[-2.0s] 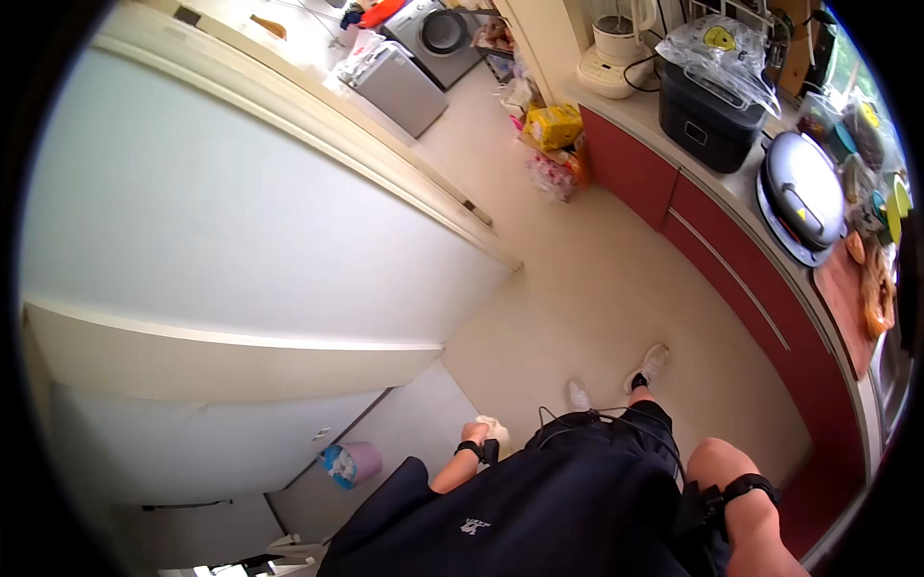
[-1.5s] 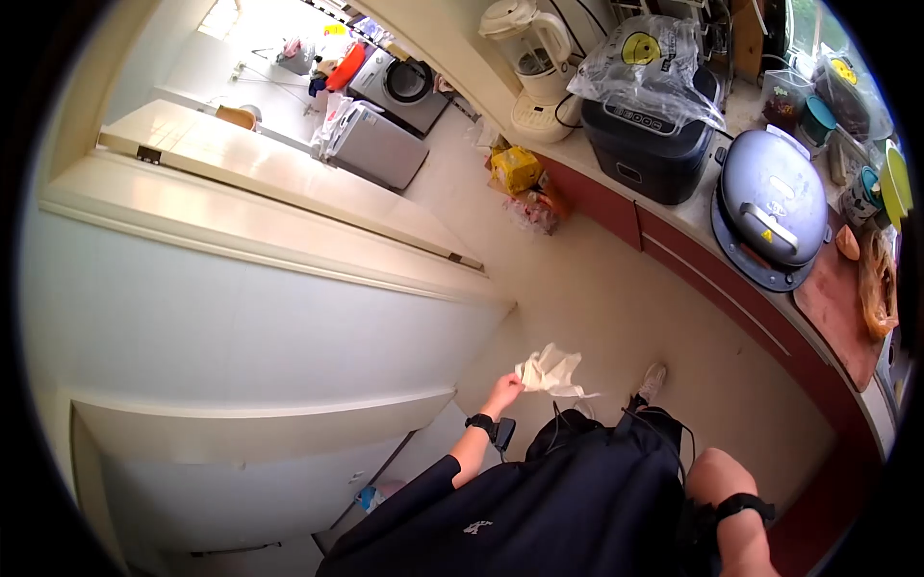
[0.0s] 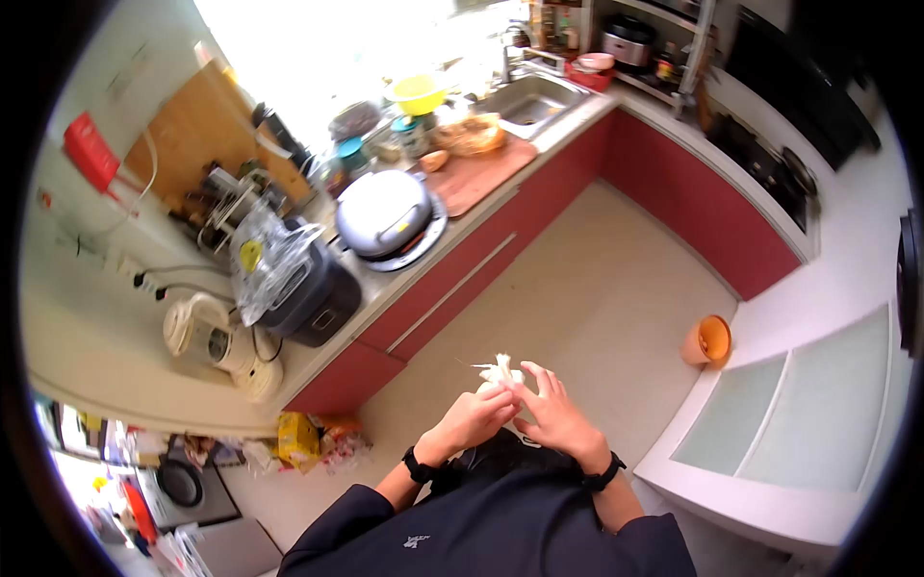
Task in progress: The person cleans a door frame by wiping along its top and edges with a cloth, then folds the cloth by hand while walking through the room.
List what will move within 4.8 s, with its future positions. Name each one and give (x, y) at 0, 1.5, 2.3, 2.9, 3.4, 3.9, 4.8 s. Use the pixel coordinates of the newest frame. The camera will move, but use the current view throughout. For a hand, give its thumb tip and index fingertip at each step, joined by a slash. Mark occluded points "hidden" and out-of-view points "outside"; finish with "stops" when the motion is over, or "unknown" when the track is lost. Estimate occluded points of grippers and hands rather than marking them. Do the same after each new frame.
cream cloth: (500, 375) (764, 475) outside hidden hidden hidden hidden
left hand: (515, 413)/(516, 407) (768, 448)/(767, 448) outside unknown
right hand: (518, 413)/(511, 381) (748, 511)/(753, 511) outside unknown

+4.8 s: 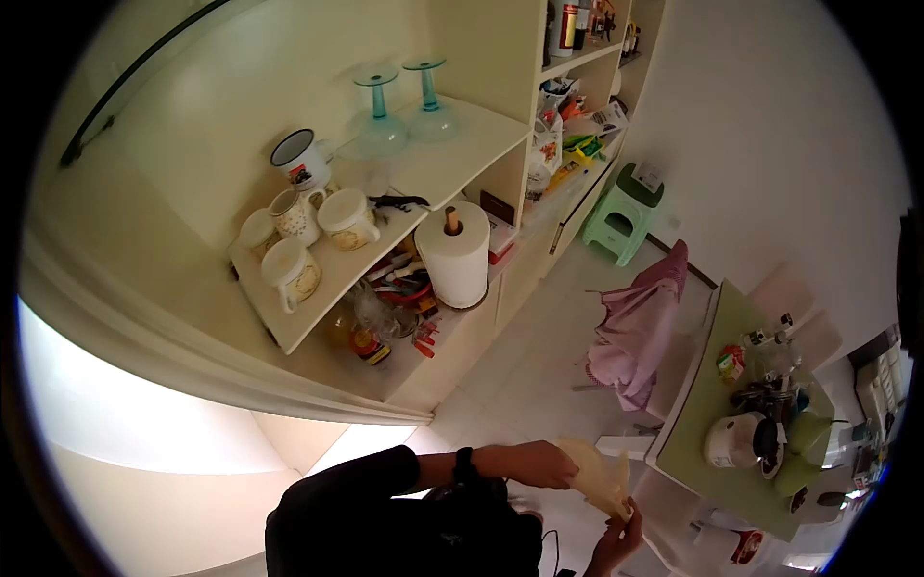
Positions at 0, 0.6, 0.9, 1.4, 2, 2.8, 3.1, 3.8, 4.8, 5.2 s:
cream cloth: (599, 476) (679, 456) (721, 456) (683, 466) (679, 461) (694, 445) (689, 462) (629, 452) (624, 469) (632, 483)
left hand: (564, 487)/(561, 477) (695, 488)/(702, 479) (713, 457)/(721, 429) (680, 463)/(678, 454) (672, 466)/(676, 450) (681, 461)/(693, 444) (682, 471)/(691, 459) (628, 441)/(629, 433) (631, 486)/(624, 484) (623, 497)/(619, 489)
right hand: (621, 516)/(628, 501) (662, 483)/(670, 467) (715, 460)/(714, 455) (693, 470)/(693, 466) (679, 468)/(689, 454) (674, 461)/(695, 448) (666, 476)/(691, 463) (638, 450)/(633, 448) (619, 486)/(627, 464) (643, 483)/(646, 465)

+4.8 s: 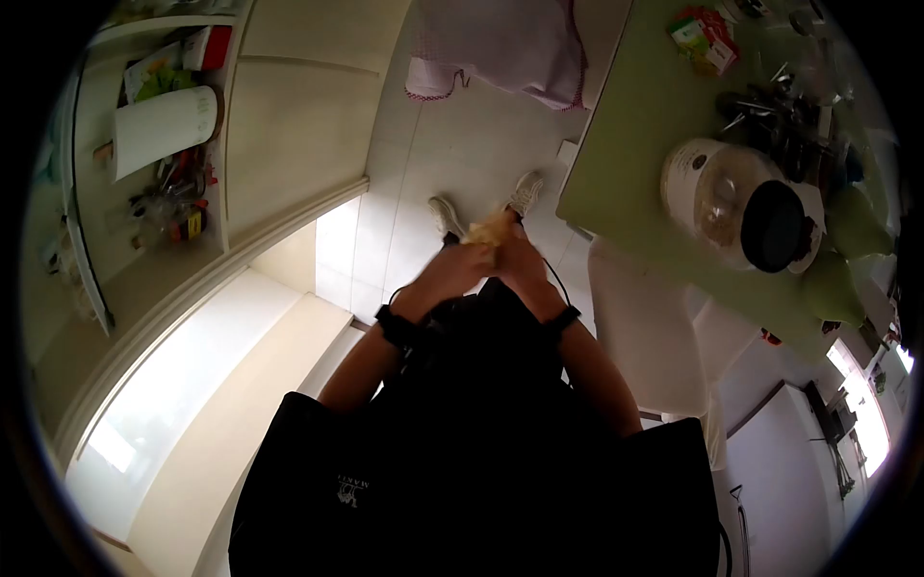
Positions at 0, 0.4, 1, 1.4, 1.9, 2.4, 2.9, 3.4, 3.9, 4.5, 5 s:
cream cloth: (489, 231) (469, 272) (457, 417) (501, 404) (527, 471) (561, 468) (507, 466) (420, 438) (382, 374) (351, 305) (206, 361)
left hand: (487, 268)/(486, 261) (445, 304)/(444, 286) (412, 419)/(410, 411) (454, 403)/(453, 396) (544, 492)/(557, 487) (538, 482)/(539, 475) (482, 473)/(477, 464) (392, 435)/(388, 427) (350, 379)/(347, 376) (320, 330)/(322, 328) (228, 401)/(225, 403)
right hand: (495, 257)/(508, 217) (504, 266)/(502, 235) (501, 410)/(503, 396) (553, 410)/(559, 396) (547, 477)/(545, 474) (587, 461)/(592, 452) (517, 466)/(517, 453) (446, 446)/(448, 435) (399, 354)/(406, 342) (388, 285)/(393, 266) (229, 340)/(218, 339)

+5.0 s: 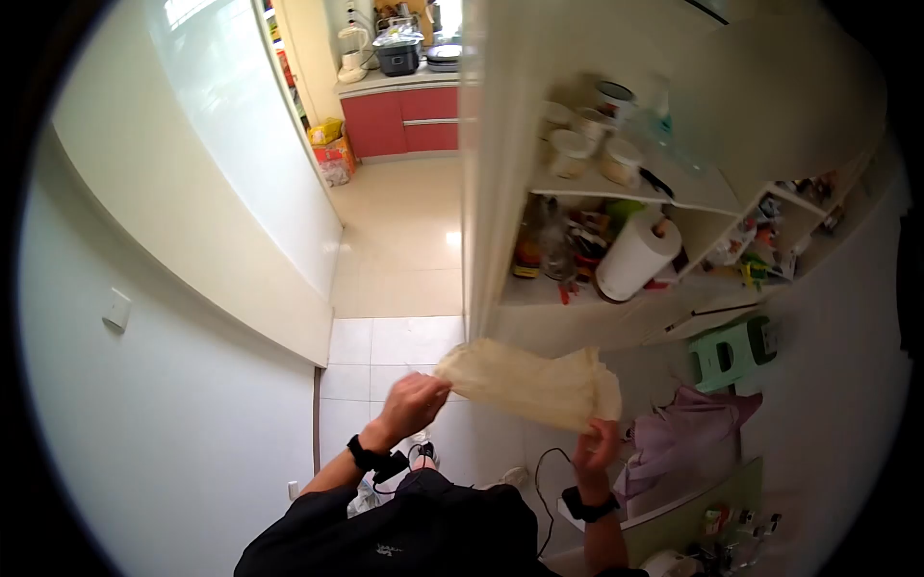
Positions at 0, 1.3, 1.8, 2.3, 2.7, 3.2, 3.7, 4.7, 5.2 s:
cream cloth: (528, 384) (317, 241) (332, 182) (311, 132) (328, 115) (381, 78) (426, 81) (453, 76) (510, 77)
left hand: (444, 391)/(445, 389) (274, 261)/(274, 261) (292, 188)/(296, 191) (315, 135)/(321, 135) (328, 126)/(332, 123) (377, 77)/(384, 74) (402, 7)/(406, 2) outside outside
right hand: (579, 427)/(582, 417) (370, 227)/(372, 220) (380, 164)/(387, 162) (316, 131)/(319, 123) (334, 122)/(328, 113) (381, 83)/(388, 74) (426, 80)/(426, 81) (461, 73)/(464, 73) (516, 76)/(517, 78)

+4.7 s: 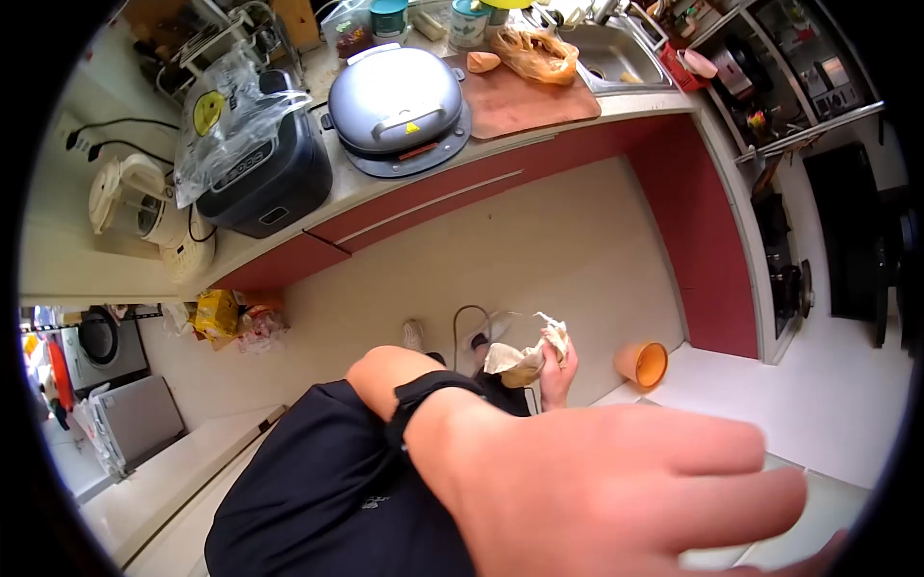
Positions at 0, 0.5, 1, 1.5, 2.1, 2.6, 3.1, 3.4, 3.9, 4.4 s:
cream cloth: (525, 355) (635, 275) (661, 245) (713, 215) (733, 146) (700, 140) (658, 119) (629, 146) (679, 108) (674, 116)
left hand: (746, 527)/(795, 552) (848, 304)/(869, 304) (826, 234)/(840, 238) (807, 165)/(817, 163) (717, 153)/(717, 150) (704, 134)/(697, 127) (665, 121)/(654, 114) (622, 144)/(613, 146) (682, 117)/(674, 116) (685, 134)/(673, 124)
right hand: (548, 343)/(547, 331) (649, 278)/(645, 270) (670, 243)/(664, 237) (720, 215)/(717, 214) (755, 141)/(749, 140) (702, 147)/(701, 140) (658, 115)/(657, 113) (637, 140)/(632, 139) (677, 98)/(674, 95) (673, 105)/(668, 97)

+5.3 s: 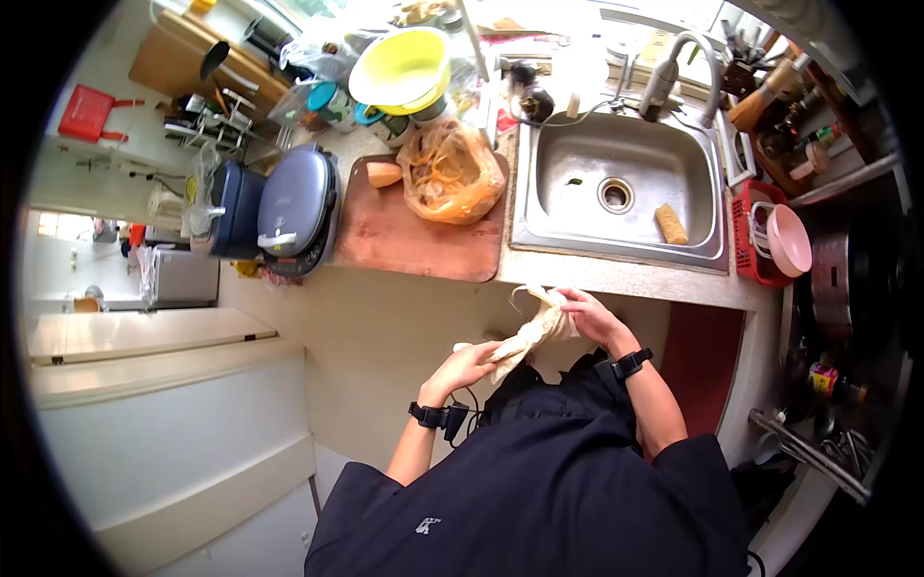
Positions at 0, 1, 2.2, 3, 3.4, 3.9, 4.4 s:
cream cloth: (533, 330) (709, 287) (572, 260) (737, 299) (680, 280) (557, 261) (689, 295)
left hand: (494, 367)/(504, 342) (695, 329)/(709, 306) (579, 327)/(588, 296) (703, 349)/(727, 319) (644, 331)/(659, 305) (536, 313)/(533, 294) (673, 332)/(683, 314)
right hand: (562, 306)/(551, 293) (704, 301)/(715, 290) (565, 274)/(570, 271) (726, 309)/(727, 310) (656, 293)/(661, 297) (535, 283)/(540, 284) (671, 311)/(672, 307)

